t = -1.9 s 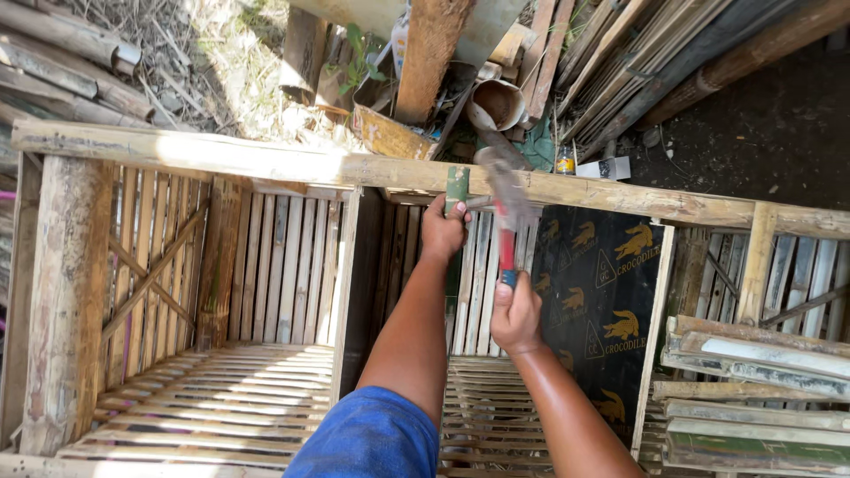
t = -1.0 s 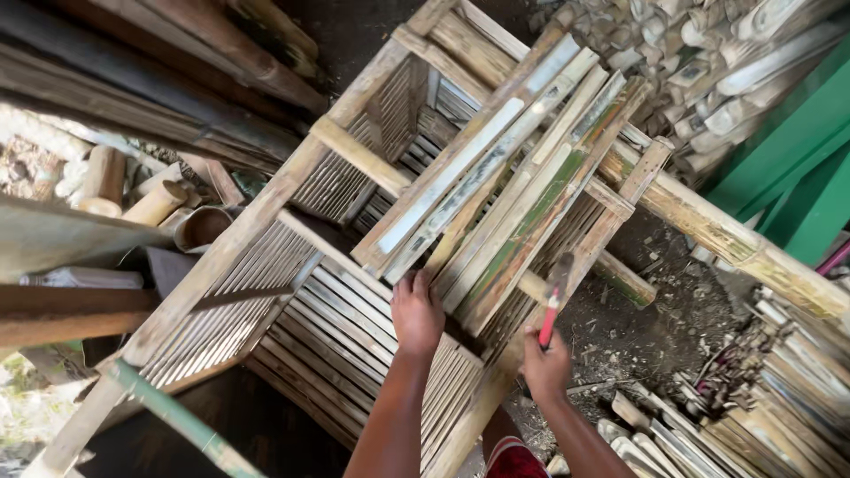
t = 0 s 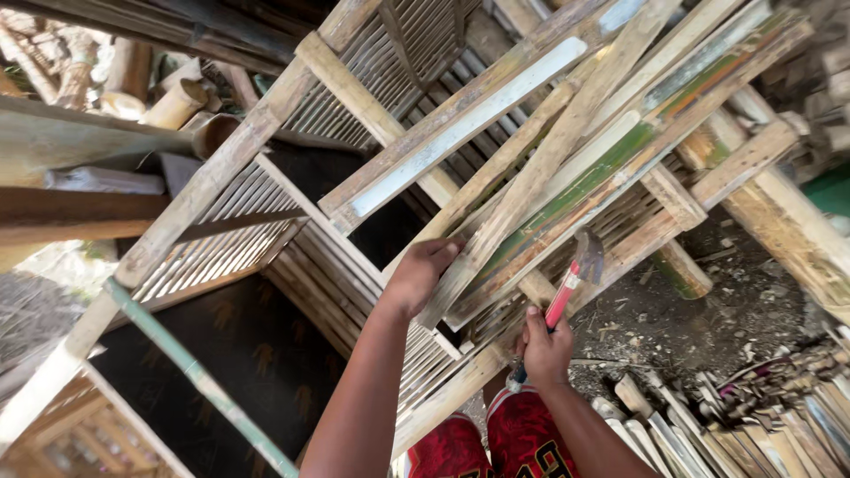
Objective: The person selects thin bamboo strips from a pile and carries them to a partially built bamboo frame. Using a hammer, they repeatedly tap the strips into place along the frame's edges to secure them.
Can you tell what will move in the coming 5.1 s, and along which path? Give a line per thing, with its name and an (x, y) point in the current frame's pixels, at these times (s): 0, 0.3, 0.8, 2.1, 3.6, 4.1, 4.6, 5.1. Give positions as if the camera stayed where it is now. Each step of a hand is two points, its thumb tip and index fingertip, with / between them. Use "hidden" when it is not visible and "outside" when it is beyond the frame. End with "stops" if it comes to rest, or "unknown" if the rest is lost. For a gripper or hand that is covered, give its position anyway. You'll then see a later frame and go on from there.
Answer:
red-handled claw hammer: (558, 305) (562, 301) (568, 296) (578, 309) (328, 242) (239, 211) (255, 211) (305, 219)
pale bamboo strip: (551, 153) (553, 166) (406, 192) (286, 341) (215, 194) (223, 182) (273, 233) (321, 282)
left hand: (456, 249)/(463, 247) (470, 285)/(470, 269) (418, 338)/(418, 319) (342, 441)/(332, 426) (177, 208)/(167, 206) (193, 194)/(190, 192) (194, 193)/(191, 192) (227, 203)/(234, 198)
right hand: (531, 308)/(528, 314) (532, 309)/(532, 308) (536, 301)/(535, 300) (551, 309)/(551, 317) (356, 288)/(369, 301) (253, 251)/(278, 251) (271, 239)/(299, 237) (319, 256)/(343, 267)

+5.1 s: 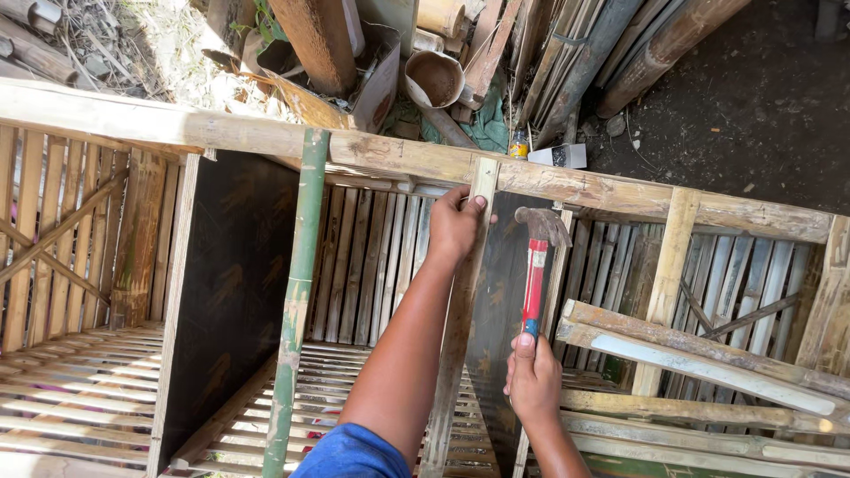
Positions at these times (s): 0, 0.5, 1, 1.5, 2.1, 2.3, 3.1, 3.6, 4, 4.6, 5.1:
red-handled claw hammer: (534, 285) (529, 263) (565, 285) (508, 241) outside outside outside outside stops
yellow-tan bamboo strip: hidden hidden hidden hidden hidden hidden hidden (742, 466) (742, 466) (742, 466) (711, 444)
reddish-brown mottled bamboo strip: hidden hidden hidden (737, 445) (737, 445) (737, 445) (737, 445) (699, 420) (688, 411) (650, 401) (615, 368)
yellowish green-edged bamboo strip: (697, 412) (697, 412) (697, 412) (697, 412) (697, 412) (724, 400) (668, 373) (626, 339) stops
left hand: (482, 195)/(481, 191) (481, 191)/(484, 188) (482, 189)/(486, 189) (479, 193)/(484, 196) (607, 355)/(617, 345) (638, 405)/(647, 380) (653, 388)/(655, 378) (616, 458)/(629, 443) (636, 450)/(650, 426) (639, 432)/(638, 428) (622, 467)/(616, 446)
right hand: (525, 332)/(513, 345) (524, 320)/(514, 332) (536, 313)/(524, 305) (510, 282)/(508, 292) outside outside outside outside stops

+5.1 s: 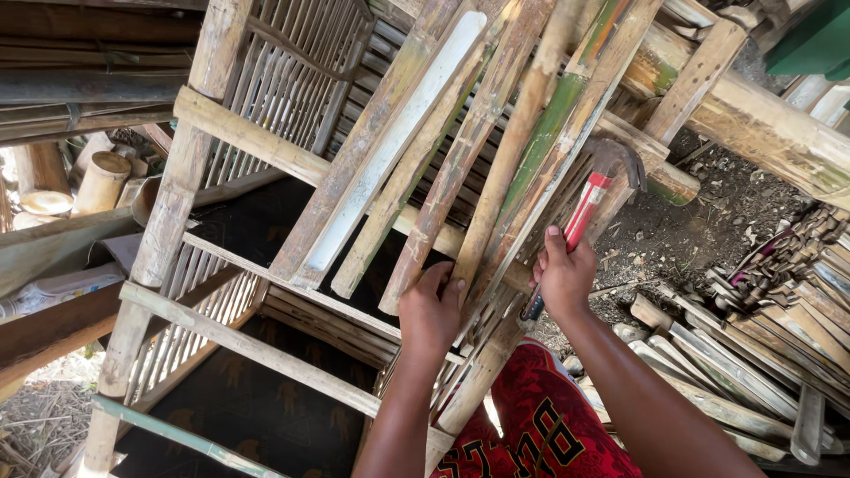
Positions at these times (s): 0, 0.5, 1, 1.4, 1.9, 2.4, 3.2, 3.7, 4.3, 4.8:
red-handled claw hammer: (579, 220) (598, 223) outside outside outside outside outside outside outside outside
yellow-tan bamboo strip: (518, 143) (505, 260) outside (276, 473) outside outside outside outside outside outside
left hand: (460, 281)/(449, 268) (467, 366)/(468, 342) outside outside outside outside outside outside outside outside/(125, 475)
right hand: (551, 227)/(547, 242) (560, 231)/(558, 240) outside/(380, 465) outside outside outside outside outside outside outside

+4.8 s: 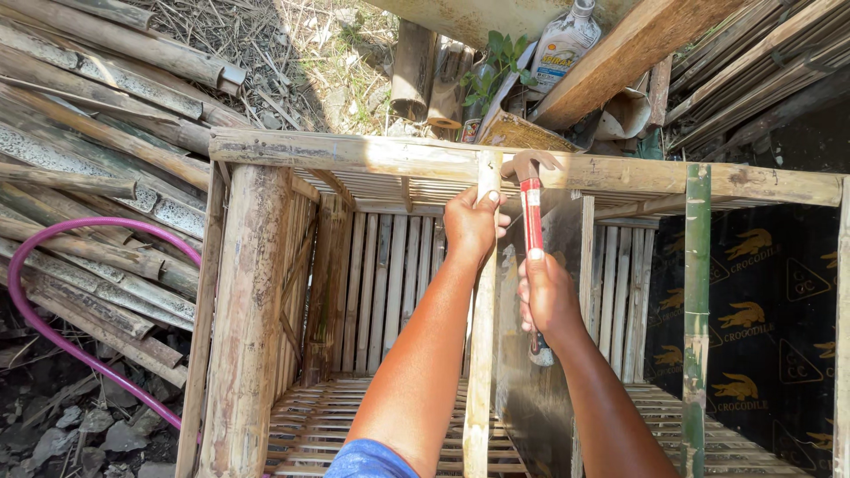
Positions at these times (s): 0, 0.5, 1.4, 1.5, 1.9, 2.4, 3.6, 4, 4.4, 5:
red-handled claw hammer: (533, 236) (541, 243) (529, 213) (572, 234) (548, 239) (676, 387) outside outside outside (509, 461)
green bamboo strip: outside outside outside outside outside outside outside outside outside (431, 276)
left hand: (495, 193)/(499, 189) (491, 191)/(500, 193) (492, 191)/(496, 191) (492, 192)/(495, 190) (490, 195)/(495, 196) (480, 221)/(471, 206) outside outside outside (457, 419)/(462, 387)
right hand: (537, 250)/(524, 277) (552, 247)/(529, 273) (528, 239)/(530, 249) (561, 266)/(540, 262) (542, 262)/(530, 257) (658, 414)/(639, 417) outside outside outside (482, 474)/(485, 455)

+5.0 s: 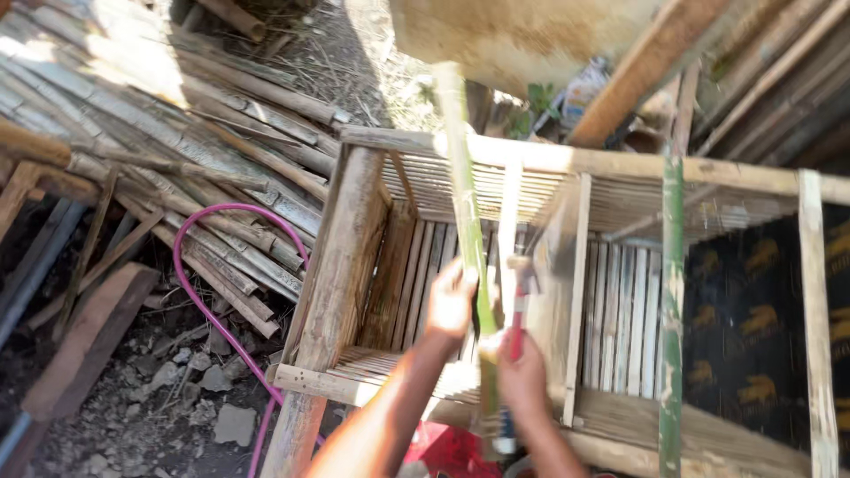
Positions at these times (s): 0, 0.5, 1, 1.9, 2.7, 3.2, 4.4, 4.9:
red-handled claw hammer: (515, 339) (468, 359) (462, 375) (455, 369) (454, 314) (454, 189) stops
green bamboo strip: (471, 239) (415, 247) (414, 273) (414, 273) (414, 273) (443, 181) (431, 293) (429, 288)
left hand: (477, 267)/(482, 252) (389, 268)/(396, 268) outside (314, 458)/(337, 420) (364, 233)/(369, 235) (408, 140)/(406, 133) (414, 155)/(414, 160) (415, 158)/(421, 160)
right hand: (494, 342)/(498, 336) (457, 365)/(463, 362) (448, 378)/(452, 379) (444, 373)/(449, 370) (441, 315)/(447, 315) (443, 214)/(442, 229) (458, 212)/(455, 229) (455, 213)/(455, 228)

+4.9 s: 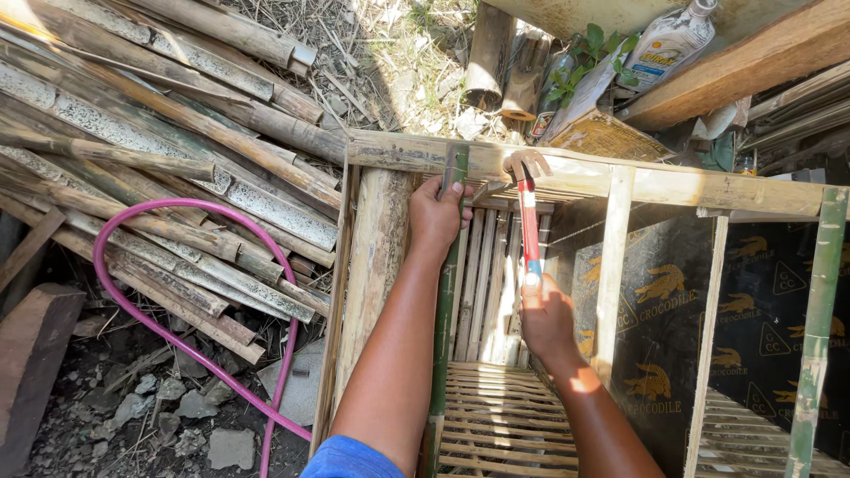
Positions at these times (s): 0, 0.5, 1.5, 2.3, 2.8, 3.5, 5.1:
red-handled claw hammer: (529, 232) (504, 220) (511, 248) outside outside outside hidden
green bamboo strip: (445, 299) (451, 303) (409, 308) hidden hidden hidden hidden
left hand: (458, 185)/(465, 186) (461, 183)/(465, 184) (458, 208)/(452, 212) outside outside outside outside
right hand: (528, 279)/(524, 293) (503, 277)/(490, 293) (512, 298)/(513, 309) outside outside outside outside

